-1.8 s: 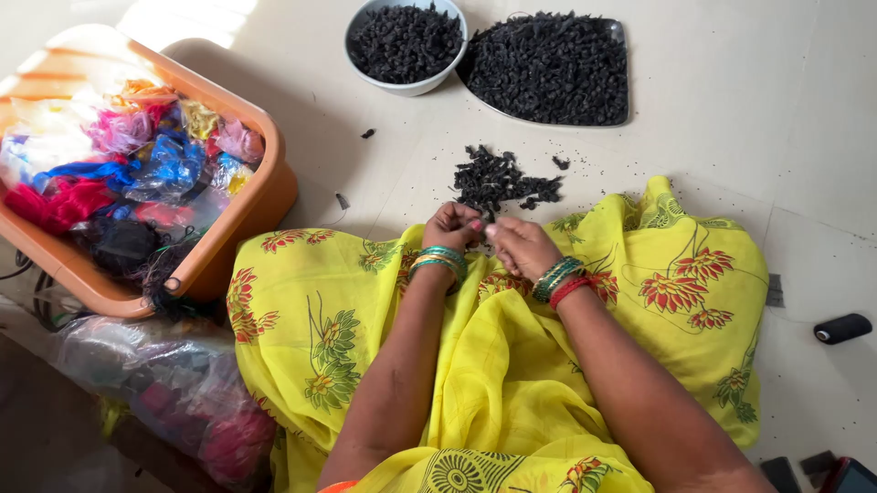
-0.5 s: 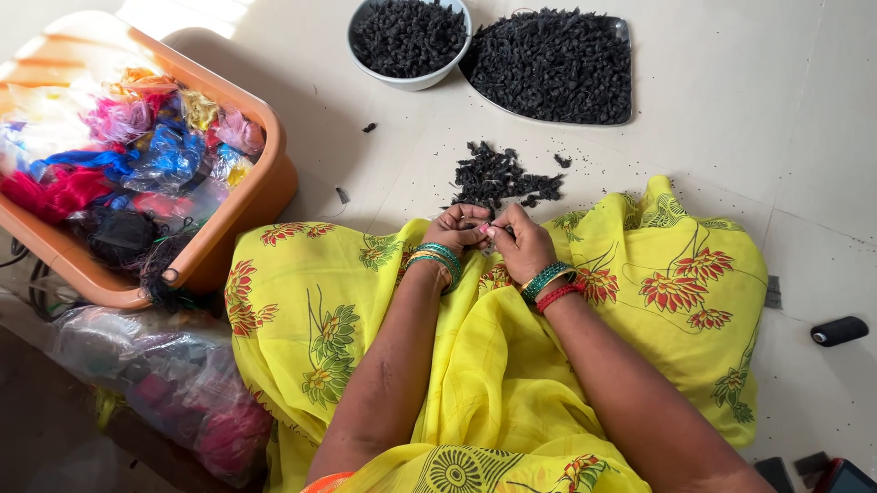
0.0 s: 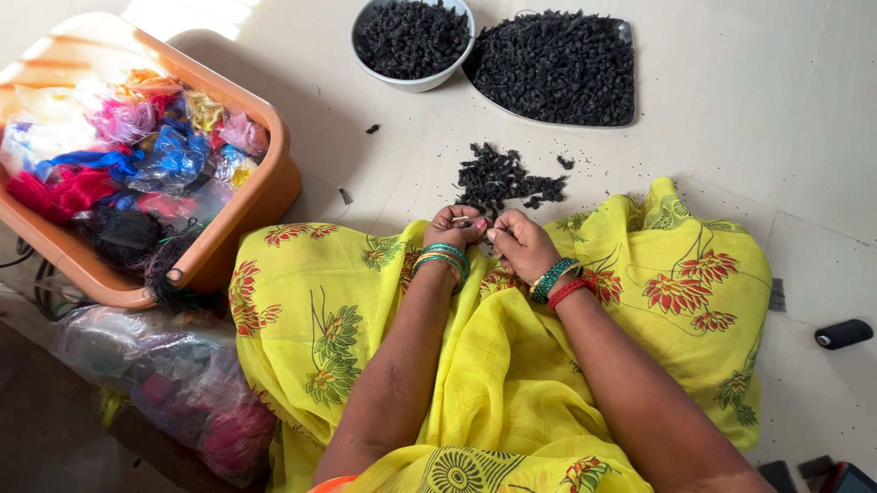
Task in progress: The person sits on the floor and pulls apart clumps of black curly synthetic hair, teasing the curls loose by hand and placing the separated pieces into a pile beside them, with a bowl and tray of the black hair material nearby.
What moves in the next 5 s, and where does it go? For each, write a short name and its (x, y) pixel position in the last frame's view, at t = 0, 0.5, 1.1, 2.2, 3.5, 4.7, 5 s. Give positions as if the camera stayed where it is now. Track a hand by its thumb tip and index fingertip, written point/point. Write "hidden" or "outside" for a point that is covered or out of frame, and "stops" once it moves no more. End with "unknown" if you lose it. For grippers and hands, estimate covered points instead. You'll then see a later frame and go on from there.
handful of black hair pieces: hidden (552, 223) hidden (564, 227) hidden (509, 242) (517, 242)
left hand: (482, 224)/(473, 212) (462, 212)/(460, 205) (482, 224)/(476, 212) (459, 214)/(455, 203) (485, 230)/(484, 228) (489, 233)/(482, 231) (491, 241)/(489, 233)
right hand: (490, 233)/(496, 236) (557, 204)/(555, 204) (490, 229)/(493, 225) (574, 205)/(566, 209) (491, 238)/(498, 241) (486, 247)/(493, 241) (498, 243)/(503, 240)

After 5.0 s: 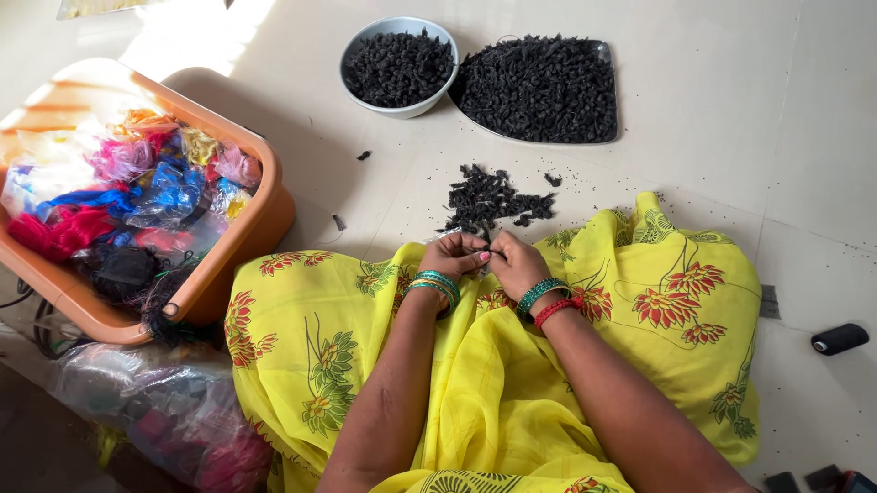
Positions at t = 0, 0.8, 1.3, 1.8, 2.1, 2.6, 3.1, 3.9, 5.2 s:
handful of black hair pieces: (509, 254) (531, 253) (506, 263) (504, 258) (506, 276) (471, 271) (474, 272) (392, 55) hidden
small black hair tuft: (363, 155) (363, 155) (363, 155) (363, 155) (363, 155) (363, 155) (363, 155) hidden (397, 188)
left hand: (484, 254)/(482, 245) (465, 238)/(466, 228) (480, 252)/(478, 249) (484, 250)/(484, 244) (449, 241)/(449, 238) (466, 236)/(488, 233) (459, 247)/(474, 247) (352, 23)/(370, 43) (399, 187)/(402, 181)
right hand: (491, 255)/(496, 251) (527, 227)/(527, 229) (490, 255)/(480, 239) (487, 254)/(493, 255) (489, 261)/(490, 264) (462, 264)/(453, 250) (521, 241)/(515, 226) (579, 263)/(590, 253) (586, 274)/(588, 266)

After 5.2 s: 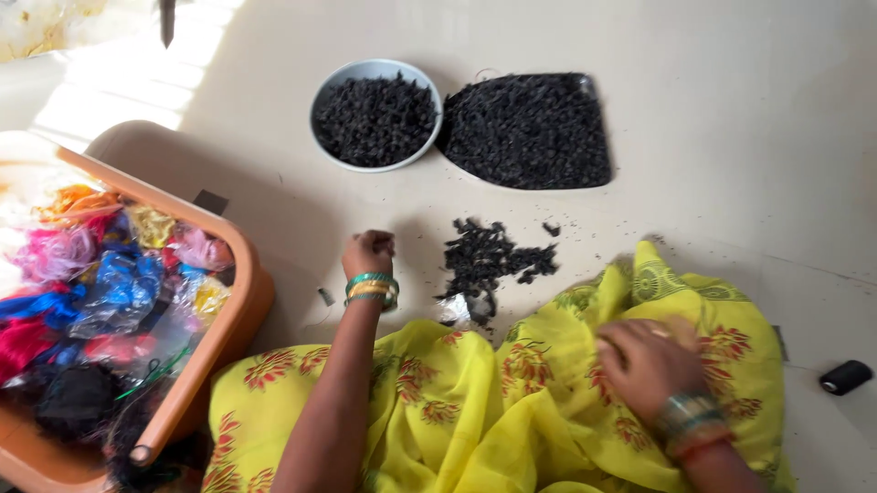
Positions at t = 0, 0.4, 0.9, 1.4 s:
small black hair tuft: (380, 242) (426, 268) (494, 306) (481, 299)
left hand: (382, 242)/(384, 234) (459, 316)/(456, 318) (477, 300)/(482, 301) (472, 290)/(473, 289)
right hand: (602, 345)/(601, 332) (473, 355)/(463, 313) (503, 309)/(502, 308) (495, 314)/(486, 298)

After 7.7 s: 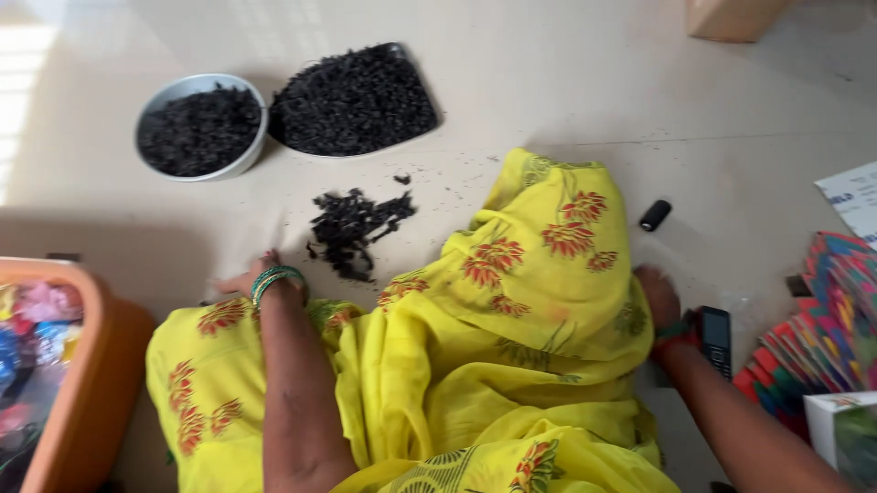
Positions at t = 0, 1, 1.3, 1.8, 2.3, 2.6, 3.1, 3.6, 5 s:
black thread spool: (655, 215) (537, 109) (346, 207) (391, 158) (527, 128) (583, 152) hidden hidden hidden
left hand: (243, 286)/(248, 285) (342, 235)/(317, 219) (397, 254)/(369, 226) (317, 234)/(324, 231) (351, 252)/(353, 255) (344, 244)/(349, 248) (353, 235)/(357, 238) (398, 265)/(401, 259) (412, 265)/(413, 264)
right hand: (633, 280)/(632, 274) (530, 112)/(520, 96) (359, 202)/(334, 192) (401, 152)/(388, 132) (532, 123)/(519, 112) (576, 152)/(571, 144) (653, 139)/(651, 130) (392, 267)/(376, 246) (420, 230)/(422, 227)

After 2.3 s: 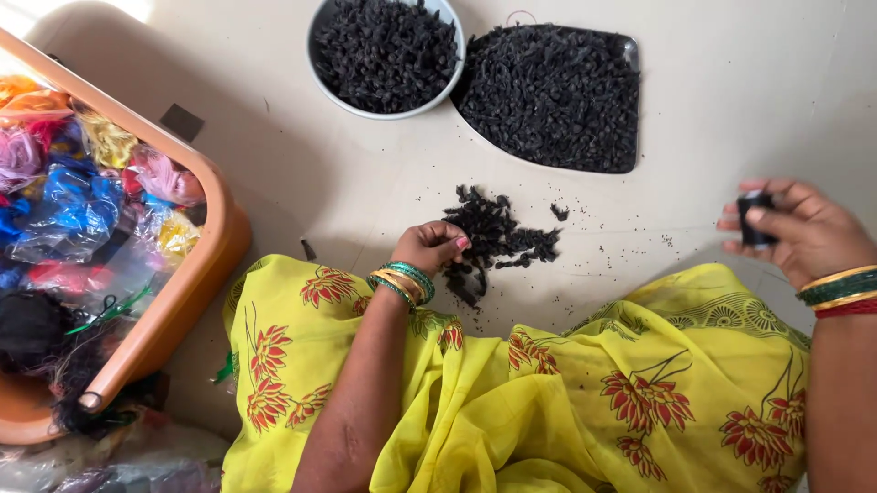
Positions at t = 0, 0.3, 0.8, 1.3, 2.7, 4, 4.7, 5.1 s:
black thread spool: (756, 219) (767, 249) hidden hidden hidden hidden hidden hidden
left hand: (466, 243)/(465, 245) (466, 234)/(468, 239) (482, 231)/(484, 235) (508, 278)/(514, 273) (523, 285)/(524, 283) (489, 236)/(486, 237) (503, 309)/(501, 304) (510, 279)/(507, 274)
right hand: (759, 211)/(750, 189) (753, 241)/(750, 228) (831, 256)/(833, 243) (512, 288)/(500, 253) (572, 274)/(575, 271) (640, 214)/(643, 211) (558, 262)/(544, 255) (540, 277)/(536, 269)

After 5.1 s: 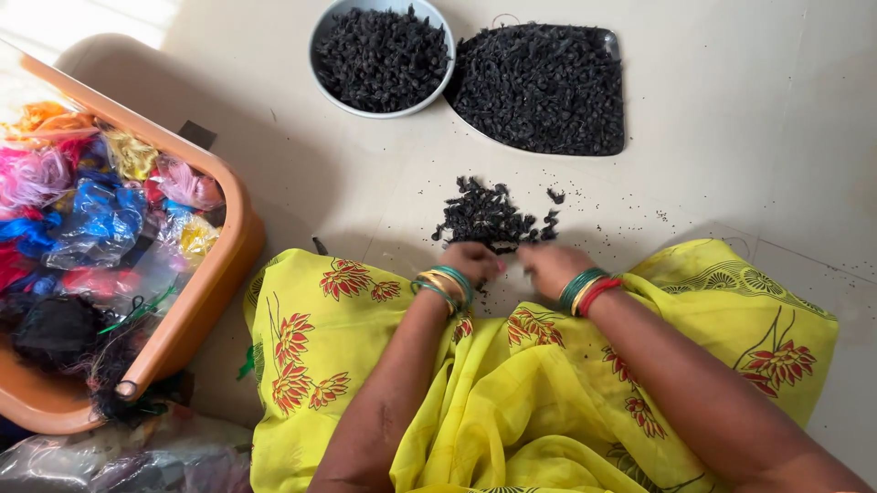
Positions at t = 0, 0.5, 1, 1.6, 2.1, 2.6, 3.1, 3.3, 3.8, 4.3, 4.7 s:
small black hair tuft: (504, 251) (512, 239) (558, 205) (512, 239) (509, 250) (489, 230) (502, 231) (500, 230) (508, 229) (490, 219) (508, 237)
left hand: (503, 272)/(500, 269) (503, 244)/(500, 244) (493, 236)/(492, 238) (495, 239)/(493, 241) (500, 249)/(496, 251) (483, 230)/(482, 228) (494, 231)/(493, 225) (496, 233)/(494, 228) (497, 228)/(495, 222) (486, 222)/(485, 217) (504, 229)/(501, 227)
right hand: (532, 270)/(527, 262) (531, 232)/(530, 229) (561, 214)/(567, 209) (542, 229)/(530, 223) (520, 242)/(513, 237) (527, 239)/(521, 243) (504, 244)/(501, 245) (529, 207)/(529, 209) (517, 230)/(517, 232) (504, 248)/(509, 252) (534, 215)/(536, 217)

